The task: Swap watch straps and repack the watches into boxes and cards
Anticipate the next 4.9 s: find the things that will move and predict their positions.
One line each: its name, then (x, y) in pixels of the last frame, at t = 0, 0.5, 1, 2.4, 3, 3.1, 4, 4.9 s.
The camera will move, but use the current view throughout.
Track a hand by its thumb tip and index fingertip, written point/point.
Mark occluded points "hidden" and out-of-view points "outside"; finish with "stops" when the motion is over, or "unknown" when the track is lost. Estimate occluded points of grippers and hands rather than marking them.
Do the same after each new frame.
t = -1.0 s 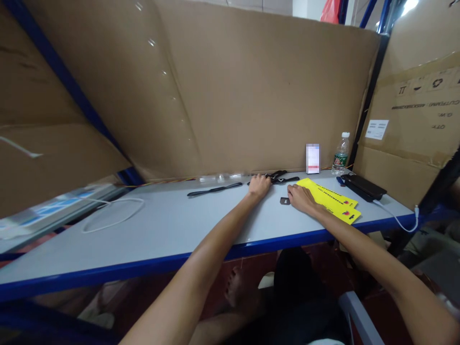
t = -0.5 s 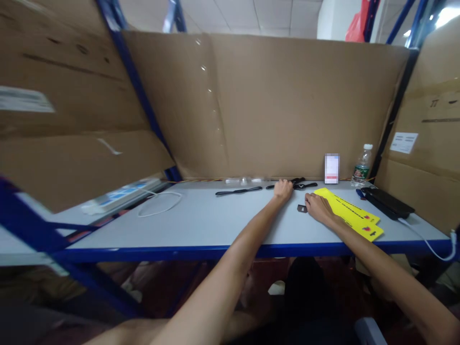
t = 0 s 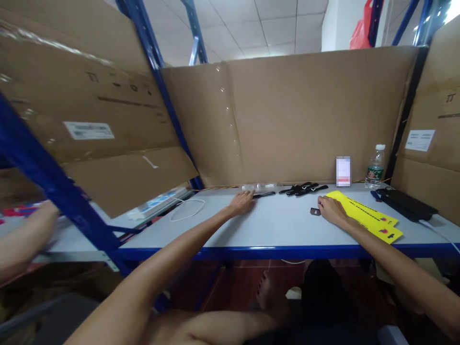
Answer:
black watch strap: (257, 196) (275, 208) (288, 216) stops
dark square watch case: (315, 212) (315, 212) (315, 212) (315, 212) (315, 209) (315, 209) (284, 210) (287, 218)
left hand: (255, 199)/(257, 192) (269, 209)/(274, 207) (281, 213)/(283, 205) (280, 219)/(283, 213) (279, 220)/(283, 214) stops
right hand: (321, 204)/(320, 206) (322, 203)/(321, 205) (322, 202)/(322, 203) (316, 198)/(315, 199) (319, 215)/(319, 209) (319, 215)/(321, 211) (285, 209)/(284, 205) (287, 211)/(288, 216)

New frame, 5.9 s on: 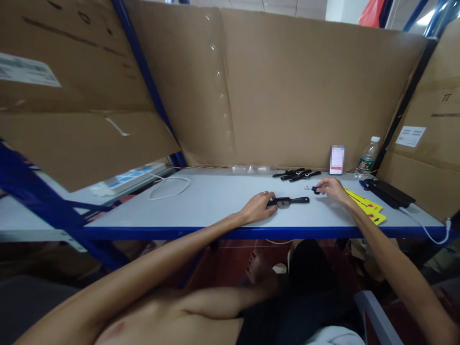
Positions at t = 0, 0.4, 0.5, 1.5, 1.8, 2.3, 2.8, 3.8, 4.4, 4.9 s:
small black watch module: (316, 190) (278, 201) (278, 201) (284, 201) (283, 201) (277, 201) stops
small silver metal piece: (307, 188) (307, 188) (307, 188) (298, 183) (295, 182) hidden hidden hidden hidden hidden
right hand: (316, 191)/(315, 189) (283, 199)/(280, 200) (283, 199)/(281, 200) (308, 189)/(305, 189) (297, 187)/(293, 187) (284, 200)/(280, 201) (285, 199)/(280, 203) (286, 199)/(280, 203) (285, 200)/(280, 204) (284, 199)/(282, 200)

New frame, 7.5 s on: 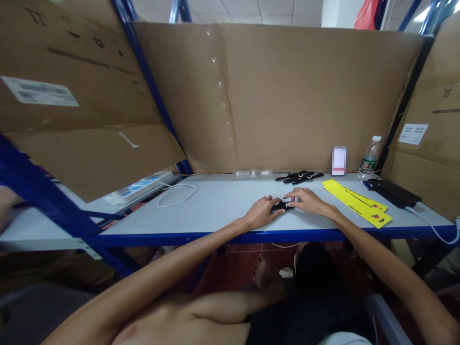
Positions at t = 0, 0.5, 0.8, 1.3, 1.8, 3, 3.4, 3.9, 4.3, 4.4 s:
right hand: (288, 204)/(283, 201) (290, 196)/(291, 201) (291, 195)/(293, 200) (293, 195)/(294, 200) (293, 196)/(292, 199) (289, 200)/(288, 205) (290, 199)/(285, 202) (292, 200)/(287, 200) (288, 203)/(281, 203) (287, 203)/(282, 201)

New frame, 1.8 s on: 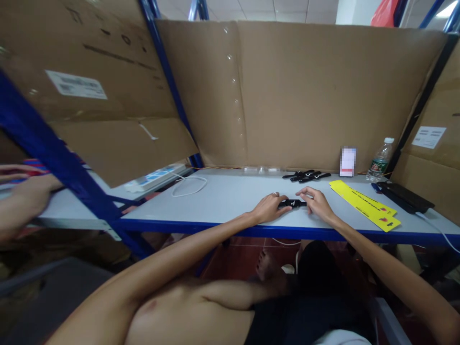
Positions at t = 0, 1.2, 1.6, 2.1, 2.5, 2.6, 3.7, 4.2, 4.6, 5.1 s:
right hand: (300, 194)/(299, 197) (296, 199)/(295, 203) (297, 197)/(292, 200) (299, 198)/(294, 198) (294, 202)/(288, 200) stops

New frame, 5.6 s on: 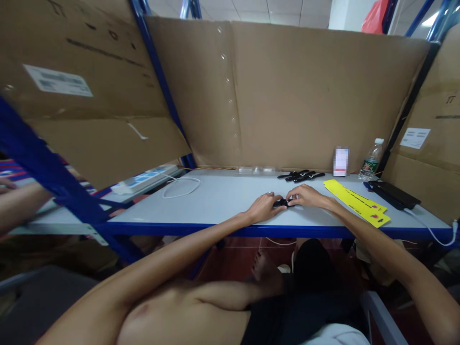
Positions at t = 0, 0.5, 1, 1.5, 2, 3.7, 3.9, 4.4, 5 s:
black watch strap: (282, 203) (281, 202) (288, 200) (288, 200) (288, 201) (291, 198) (290, 198) (288, 199) (284, 197)
left hand: (285, 206)/(283, 200) (285, 206)/(283, 200) (283, 206)/(281, 197) (282, 205)/(279, 204) (282, 205)/(277, 206) stops
right hand: (289, 204)/(286, 202) (287, 203)/(287, 203) (295, 203)/(296, 199) stops

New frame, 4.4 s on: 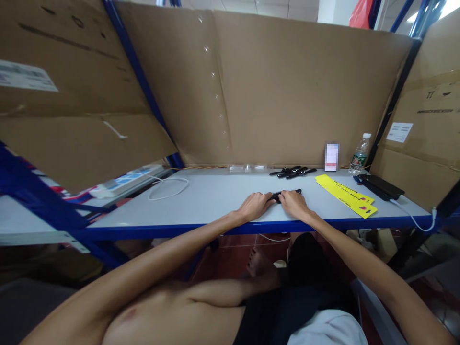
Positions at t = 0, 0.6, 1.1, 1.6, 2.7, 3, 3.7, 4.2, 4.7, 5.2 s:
black watch strap: (280, 196) (277, 193) (280, 197) (292, 192) (295, 191) (302, 193) (294, 194) (292, 188) (287, 196) (286, 199)
small black watch module: hidden hidden (281, 198) (295, 192) (295, 191) (302, 193) (294, 194) (292, 189) (287, 196) (285, 199)
clear plastic blister tray: (244, 169) (244, 169) (244, 169) (255, 168) (287, 169) (304, 192) (295, 194) (293, 190) (288, 198) (287, 200)
left hand: (274, 200)/(269, 201) (272, 199)/(267, 200) (272, 199)/(266, 199) (249, 174)/(251, 162) (271, 179)/(271, 167) (294, 198)/(299, 186) (278, 199)/(278, 195) (274, 193)/(277, 185) (273, 200)/(274, 195) (282, 207)/(279, 189)
right hand: (280, 196)/(281, 199) (280, 195)/(278, 201) (293, 196)/(291, 197) (306, 193)/(304, 195) (317, 191)/(315, 188) (326, 186)/(323, 181) (309, 202)/(314, 196) (308, 194)/(308, 190) (308, 200)/(302, 199) (352, 203)/(361, 195)

